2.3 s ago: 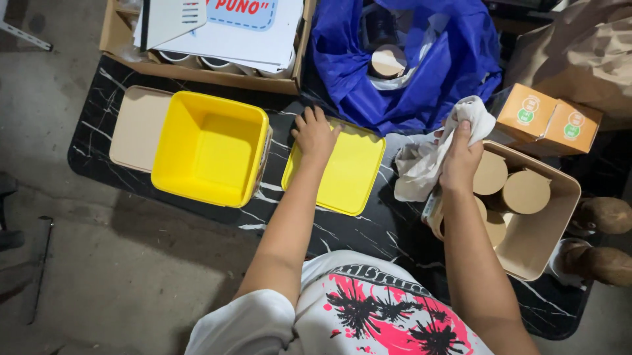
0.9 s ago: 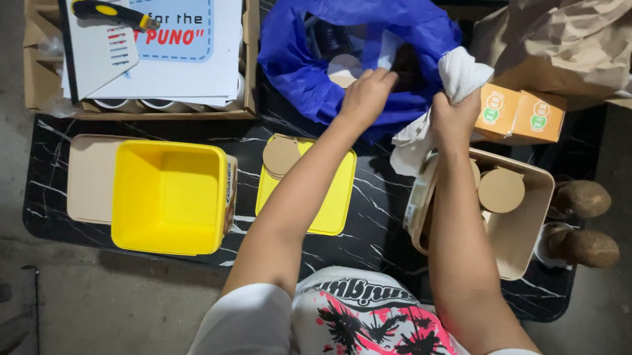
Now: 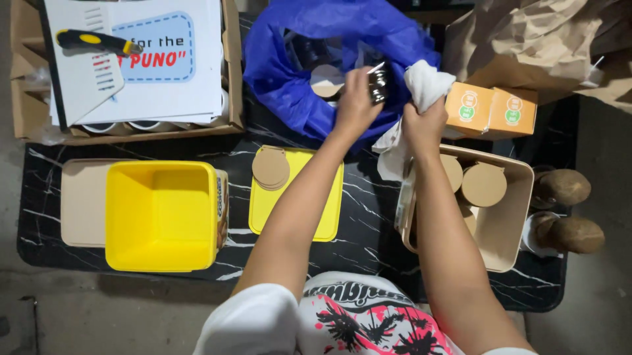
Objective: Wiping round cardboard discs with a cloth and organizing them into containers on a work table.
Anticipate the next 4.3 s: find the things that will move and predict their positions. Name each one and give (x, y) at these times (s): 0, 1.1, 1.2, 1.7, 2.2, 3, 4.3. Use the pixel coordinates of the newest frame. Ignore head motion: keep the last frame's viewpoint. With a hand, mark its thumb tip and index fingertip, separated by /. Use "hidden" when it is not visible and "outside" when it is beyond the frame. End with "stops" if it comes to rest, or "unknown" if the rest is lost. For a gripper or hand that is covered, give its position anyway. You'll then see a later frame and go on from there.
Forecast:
white cloth: (415, 104) (406, 134) (400, 136) (389, 146) (390, 143) (367, 148) (376, 138)
stack of cardboard discs: (375, 84) (336, 125) (334, 124) (332, 124) (340, 117) (329, 132) (329, 132)
round cardboard disc: hidden hidden hidden hidden (341, 106) (341, 141) (355, 139)
left hand: (380, 100)/(370, 68) (341, 119)/(315, 96) (337, 114)/(308, 96) (341, 140)/(315, 98) (354, 125)/(330, 78) (340, 149)/(344, 133) (348, 147)/(353, 143)
right hand: (412, 103)/(427, 82) (408, 125)/(408, 112) (404, 128)/(403, 115) (393, 142)/(389, 134) (398, 141)/(391, 131) (377, 147)/(379, 133) (393, 130)/(375, 127)

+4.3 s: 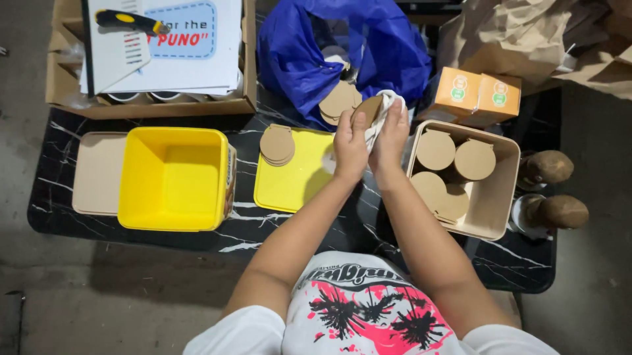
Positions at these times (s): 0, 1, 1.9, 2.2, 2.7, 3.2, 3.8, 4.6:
white cloth: (385, 110) (378, 126) (371, 158) (389, 147) (389, 144) (391, 143) (390, 136) (380, 115)
round cardboard disc: (366, 111) (346, 123) (361, 124) (301, 127) (280, 138) stops
round cardboard disc: hidden hidden hidden (342, 99) (342, 99) (341, 94) (338, 97) (388, 108)
left hand: (361, 114)/(364, 114) (329, 110)/(333, 94) (352, 112)/(354, 103) (289, 129)/(284, 125) (290, 138)/(276, 124) (348, 106)/(323, 76) (329, 95)/(319, 92) (371, 121)/(372, 114)
right hand: (401, 101)/(384, 100) (381, 119)/(370, 116) (384, 114)/(371, 115) (422, 97)/(406, 99) (426, 103)/(411, 96) (426, 105)/(419, 95) (435, 102)/(424, 87) (378, 113)/(382, 98)

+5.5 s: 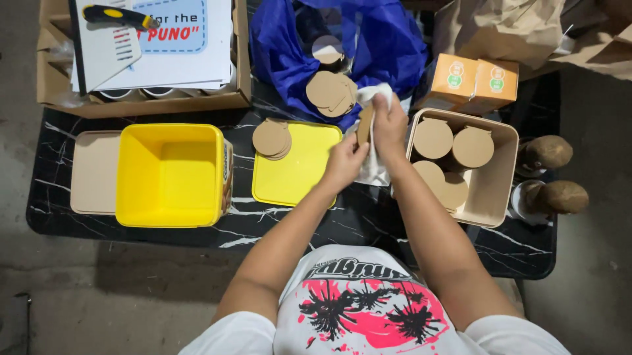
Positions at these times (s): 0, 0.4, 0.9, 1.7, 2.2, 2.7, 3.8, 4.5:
white cloth: (373, 138) (370, 146) (361, 136) (383, 122) (369, 157) (401, 139) (391, 133) (369, 94)
round cardboard disc: (364, 125) (353, 117) (339, 125) (339, 125) (339, 125) (284, 139) (243, 121) (243, 121)
round cardboard disc: (325, 90) (325, 90) (325, 90) (325, 90) (325, 90) (325, 90) (332, 89) (348, 93)
left hand: (368, 145)/(370, 138) (354, 131)/(359, 123) (325, 107)/(353, 109) (368, 115)/(369, 122) (358, 105)/(354, 117) (307, 116)/(310, 110) (333, 84)/(326, 71) (363, 107)/(372, 102)
right hand: (378, 93)/(375, 95) (367, 105)/(366, 102) (357, 132)/(350, 116) (382, 102)/(384, 98) (367, 132)/(366, 117) (454, 90)/(445, 88) (411, 113)/(419, 90) (350, 98)/(361, 77)

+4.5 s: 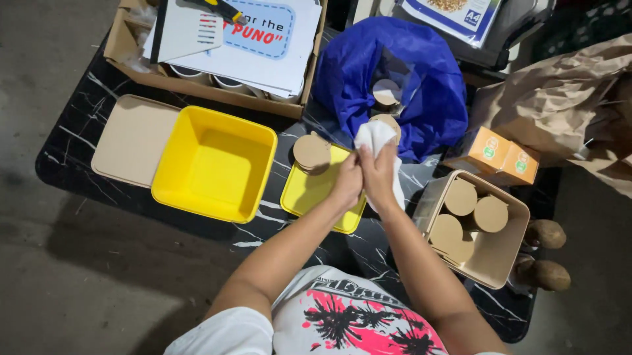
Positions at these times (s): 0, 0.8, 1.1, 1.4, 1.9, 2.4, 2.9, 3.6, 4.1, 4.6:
white cloth: (379, 146) (385, 178) (378, 173) (395, 160) (387, 187) (412, 186) (408, 187) (394, 180) (383, 172) (393, 173)
round cardboard disc: (356, 140) (382, 150) (382, 149) (380, 155) (378, 164) (311, 163) (300, 171) stops
round cardboard disc: hidden hidden (368, 141) (368, 141) (368, 141) (368, 141) (368, 141) (377, 146) (383, 157) (387, 168)
left hand: (365, 155)/(373, 152) (369, 144)/(372, 134) (380, 153)/(374, 133) (388, 158)/(390, 148) (370, 152)/(373, 154) (309, 146)/(312, 142) (343, 158)/(338, 146) (373, 156)/(371, 142) (366, 175)/(365, 170) (377, 181)/(376, 176)
right hand: (363, 147)/(373, 130) (421, 139)/(393, 137) (392, 146)/(377, 141) (398, 156)/(386, 155) (395, 156)/(391, 152) (466, 155)/(449, 154) (454, 160)/(446, 155) (405, 175)/(402, 170) (369, 169)/(374, 158) (405, 158)/(399, 157)

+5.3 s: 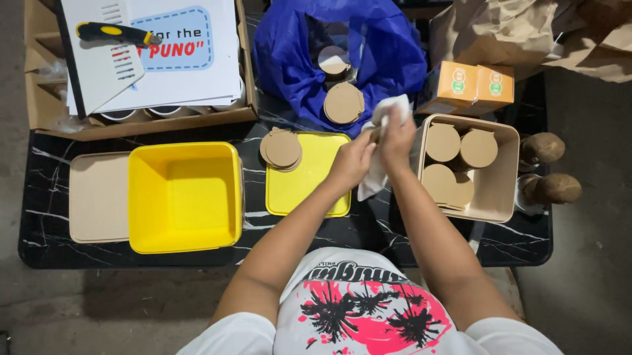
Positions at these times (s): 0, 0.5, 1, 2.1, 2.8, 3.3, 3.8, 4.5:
white cloth: (382, 133) (380, 133) (363, 136) (400, 143) (403, 133) (410, 117) (392, 168) (391, 127)
round cardboard disc: (375, 135) (364, 130) (340, 116) hidden (285, 145) stops
round cardboard disc: (344, 102) (344, 102) (344, 102) (344, 102) (345, 90) (364, 121) (390, 126) hidden
left hand: (372, 144)/(375, 132) (348, 118)/(364, 118) (326, 108)/(341, 94) (321, 156)/(291, 125) (344, 108)/(330, 79) (366, 124)/(363, 119) (377, 132)/(377, 123) (377, 141)/(378, 125)
right hand: (395, 108)/(385, 113) (374, 122)/(386, 125) (350, 151)/(347, 137) (427, 132)/(426, 121) (436, 117)/(427, 107) (428, 140)/(424, 122) (420, 139)/(408, 150) (373, 144)/(380, 116)

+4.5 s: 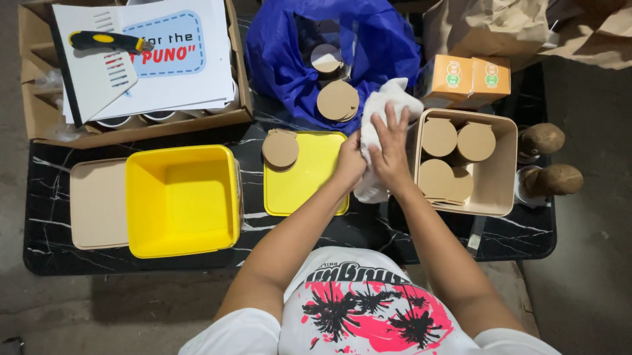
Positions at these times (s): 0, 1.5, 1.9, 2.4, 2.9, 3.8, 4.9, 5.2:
white cloth: (385, 128) (378, 142) (386, 145) (377, 140) (384, 144) (391, 169) (401, 140) (399, 139)
round cardboard disc: hidden (374, 119) hidden hidden hidden (392, 127) (311, 138) (283, 150)
left hand: (373, 142)/(373, 125) (364, 142)/(362, 128) (382, 138)/(376, 129) (369, 121)/(365, 131) (378, 125)/(372, 130) (389, 143)/(381, 116) (309, 148)/(307, 140) (281, 150)/(268, 141)
right hand: (367, 145)/(373, 117) (395, 120)/(399, 117) (399, 113)/(399, 114) (401, 122)/(391, 134) (391, 122)/(387, 125) (414, 121)/(401, 134) (435, 111)/(430, 103) (428, 114)/(423, 105)

